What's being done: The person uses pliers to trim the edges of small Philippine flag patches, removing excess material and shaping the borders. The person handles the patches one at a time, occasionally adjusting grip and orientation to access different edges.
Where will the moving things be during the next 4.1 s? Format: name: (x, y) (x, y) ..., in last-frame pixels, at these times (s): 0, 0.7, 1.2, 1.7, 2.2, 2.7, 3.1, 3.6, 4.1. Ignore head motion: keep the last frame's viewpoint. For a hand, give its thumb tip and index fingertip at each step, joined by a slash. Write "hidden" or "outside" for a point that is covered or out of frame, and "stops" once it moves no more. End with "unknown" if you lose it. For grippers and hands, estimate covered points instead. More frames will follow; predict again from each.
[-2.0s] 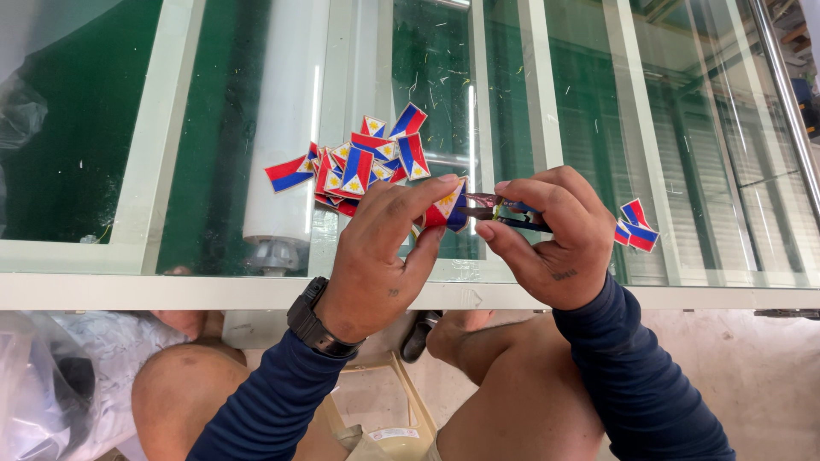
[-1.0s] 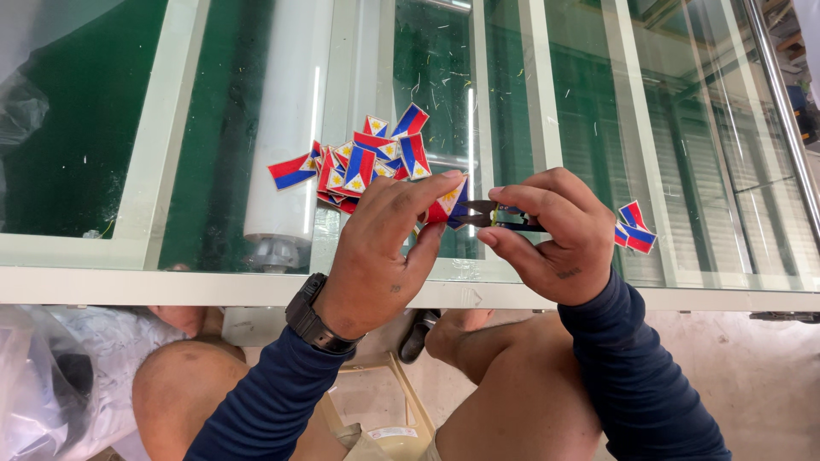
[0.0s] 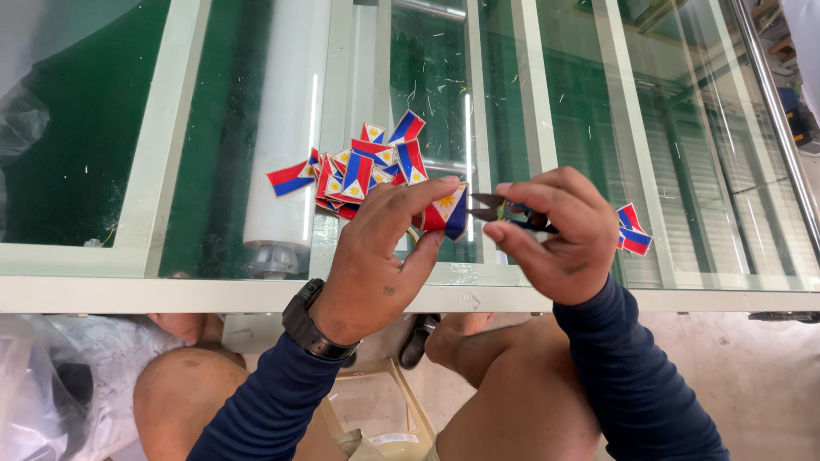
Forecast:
Philippine flag patch: (443, 213) (446, 214) (445, 215) (451, 223) (448, 218) (448, 217) (447, 215) (449, 217) (453, 230)
black thread snips: (510, 211) (499, 218) (497, 217) (498, 231) (497, 223) (497, 228) (496, 229) stops
left hand: (436, 237)/(450, 180) (435, 234)/(456, 185) (437, 235)/(456, 181) (448, 249)/(457, 189) (441, 238)/(457, 186) (438, 235)/(459, 182) (434, 233)/(456, 182) (441, 239)/(458, 185) (445, 247)/(468, 195)
right hand: (485, 229)/(508, 189) (477, 229)/(504, 193) (471, 229)/(499, 194) (475, 233)/(513, 220) (478, 232)/(501, 202) (473, 246)/(497, 201) (475, 245)/(498, 206) (477, 245)/(494, 208) (481, 247)/(496, 214)

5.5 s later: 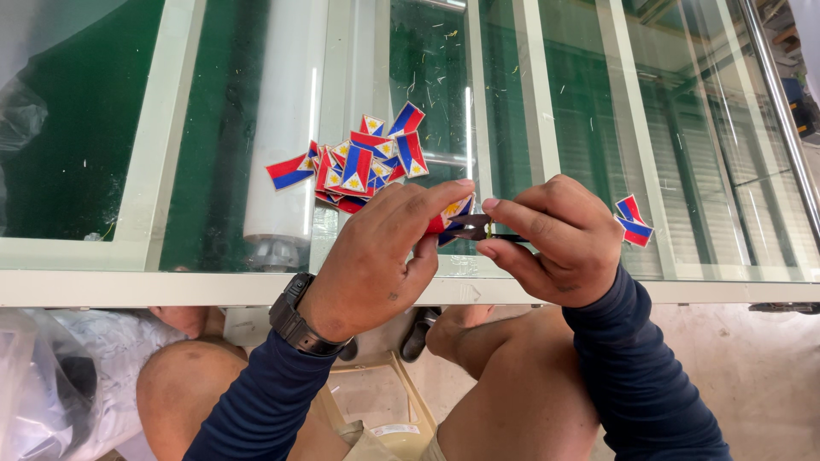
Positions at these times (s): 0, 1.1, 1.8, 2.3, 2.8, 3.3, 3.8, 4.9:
Philippine flag patch: (450, 218) (416, 231) (396, 233) (400, 240) (395, 239) (397, 240) (391, 237) (407, 247)
black thread snips: (489, 228) (479, 220) (458, 213) (457, 218) (458, 216) (453, 219) (459, 220) (461, 227)
left hand: (430, 238)/(466, 177) (413, 241)/(422, 214) (394, 227)/(407, 217) (397, 230)/(413, 228) (398, 235)/(407, 226) (399, 230)/(413, 227) (394, 231)/(403, 222) (405, 230)/(425, 231)
right hand: (474, 245)/(490, 202) (461, 230)/(478, 195) (450, 227)/(458, 185) (449, 231)/(457, 189) (452, 228)/(459, 190) (445, 229)/(453, 202) (450, 235)/(457, 191) (445, 247)/(455, 213)

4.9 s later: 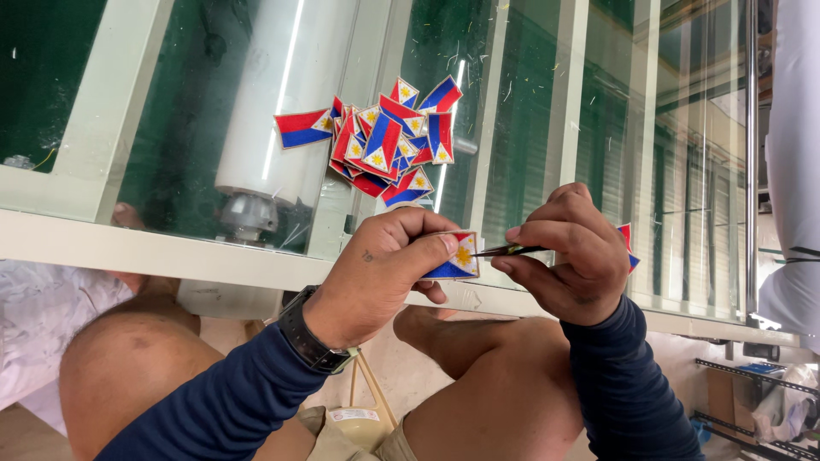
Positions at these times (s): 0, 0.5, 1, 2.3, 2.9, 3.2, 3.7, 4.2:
Philippine flag patch: (443, 256) (445, 246) (444, 237) (445, 241) stops
left hand: (448, 238)/(464, 240) (448, 227)/(462, 230) (445, 221)/(454, 225) (449, 225)/(460, 231) (453, 231)/(454, 229) (451, 226)/(461, 232) stops
right hand: (489, 266)/(516, 235) (483, 257)/(512, 232) (495, 252)/(517, 218) (491, 257)/(516, 218) (495, 253)/(518, 216) (492, 257)/(515, 218) (491, 260)/(516, 228) (494, 257)/(515, 236)

